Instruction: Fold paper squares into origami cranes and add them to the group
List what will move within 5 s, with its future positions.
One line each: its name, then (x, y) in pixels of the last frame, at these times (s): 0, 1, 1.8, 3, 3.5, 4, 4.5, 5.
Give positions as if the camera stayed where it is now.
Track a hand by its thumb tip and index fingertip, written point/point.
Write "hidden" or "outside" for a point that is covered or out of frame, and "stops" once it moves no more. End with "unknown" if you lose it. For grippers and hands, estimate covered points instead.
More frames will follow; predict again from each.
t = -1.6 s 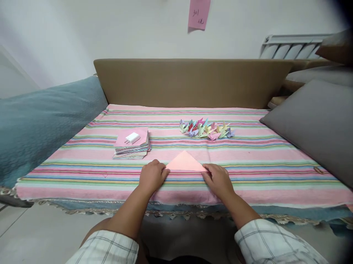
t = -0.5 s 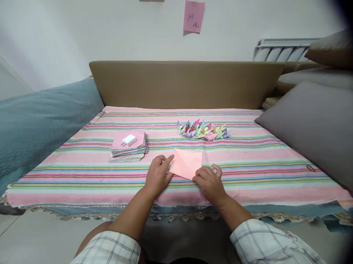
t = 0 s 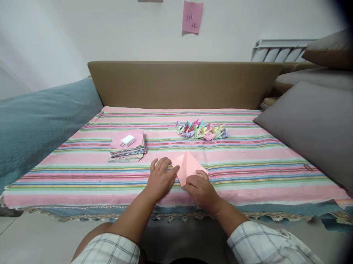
left hand: (173, 174)/(179, 169) (172, 177)/(174, 172) (167, 168)/(164, 172) (177, 184)/(174, 174) (163, 175)/(161, 174) (171, 172)/(169, 164) (166, 173)/(171, 172) (168, 176)/(173, 173)
right hand: (189, 186)/(183, 190) (197, 179)/(193, 168) (199, 166)/(201, 170) (202, 171)/(202, 165) (202, 170)/(204, 166) (198, 171)/(201, 164) (203, 173)/(199, 173) (205, 169)/(198, 165)

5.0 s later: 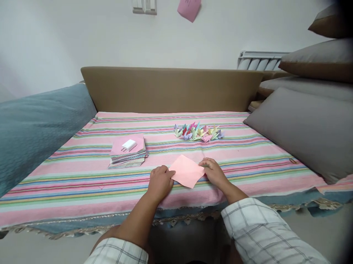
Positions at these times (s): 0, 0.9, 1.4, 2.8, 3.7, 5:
peach-pink origami paper: (186, 171) (185, 157) (179, 168) (183, 171) (186, 171) (183, 173)
left hand: (172, 178)/(176, 174) (173, 156)/(171, 160) (171, 162)/(170, 167) (178, 178)/(177, 173) (176, 176)/(179, 174) (176, 176)/(173, 177)
right hand: (206, 169)/(199, 165) (198, 154)/(197, 151) (188, 169)/(184, 166) (185, 171)/(182, 169) (192, 171)/(188, 172) (195, 165)/(191, 162)

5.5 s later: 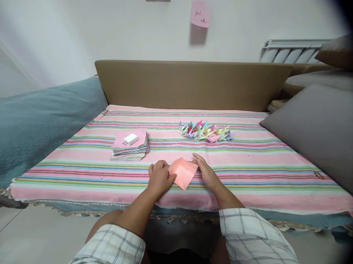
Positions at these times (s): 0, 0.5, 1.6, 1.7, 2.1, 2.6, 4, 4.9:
peach-pink origami paper: (183, 172) (182, 174) (183, 177) (183, 177) (183, 177) (182, 177) (181, 173) (175, 173)
left hand: (174, 175)/(172, 174) (174, 175)/(170, 178) (185, 193)/(182, 170) (184, 187)/(182, 170) (176, 178)/(177, 175) (174, 179)/(176, 175) (182, 186)/(185, 186) (165, 177)/(169, 167)
right hand: (198, 158)/(192, 154) (195, 163)/(189, 155) (190, 174)/(185, 169) (190, 175)/(185, 169) (192, 176)/(188, 172) (192, 176)/(185, 173) (188, 172)/(183, 170) (185, 174)/(183, 174)

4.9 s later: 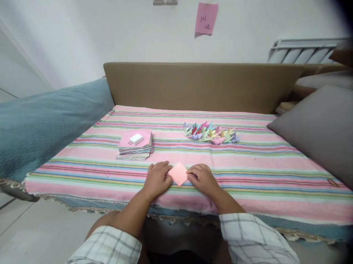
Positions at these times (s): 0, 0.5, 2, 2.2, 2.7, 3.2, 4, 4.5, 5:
peach-pink origami paper: (179, 174) (179, 174) (182, 170) (182, 170) (183, 171) (186, 172) (185, 172) (182, 175) (182, 176)
left hand: (169, 177)/(173, 167) (172, 175)/(174, 170) (185, 183)/(184, 181) (184, 182)/(184, 176) (186, 180)/(181, 158) (187, 175)/(184, 165) (188, 176)/(186, 167) (176, 170)/(177, 170) (180, 172)/(179, 170)
right hand: (188, 175)/(186, 175) (189, 176)/(185, 172) (189, 176)/(186, 174) (189, 175)/(187, 174) (191, 176)/(191, 177) (193, 176)/(190, 159) (189, 179)/(188, 174) stops

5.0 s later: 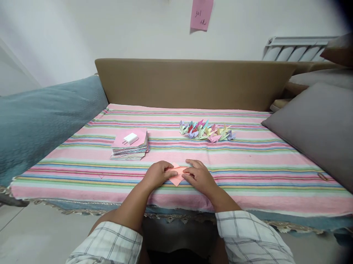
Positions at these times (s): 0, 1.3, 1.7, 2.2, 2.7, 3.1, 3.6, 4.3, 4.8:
peach-pink origami paper: (178, 175) (177, 174) (176, 174) (176, 174) (179, 177) (183, 174) (185, 173) (185, 172) (178, 171)
left hand: (175, 172)/(175, 170) (173, 170)/(174, 165) (168, 171)/(171, 171) (166, 175)/(172, 175) (173, 174)/(180, 168) (174, 178)/(183, 172) (176, 184)/(187, 175) (177, 185)/(187, 176) (180, 199)/(187, 175)
right hand: (183, 175)/(183, 174) (183, 175)/(182, 174) (184, 175)/(182, 174) (183, 175)/(181, 166) (183, 175)/(181, 169) (189, 173)/(187, 168) (191, 170)/(190, 171) (199, 170)/(192, 170) (177, 194)/(177, 171)

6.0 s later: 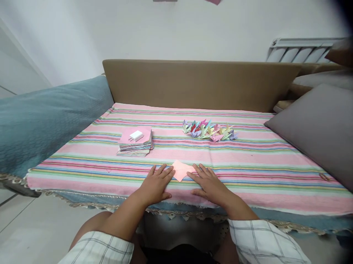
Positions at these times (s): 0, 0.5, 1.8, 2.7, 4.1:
left hand: (170, 195)/(176, 172) (170, 189)/(170, 166) (176, 194)/(175, 172) (178, 197)/(181, 175) (174, 196)/(174, 174)
right hand: (191, 191)/(187, 173) (196, 186)/(193, 171) unknown

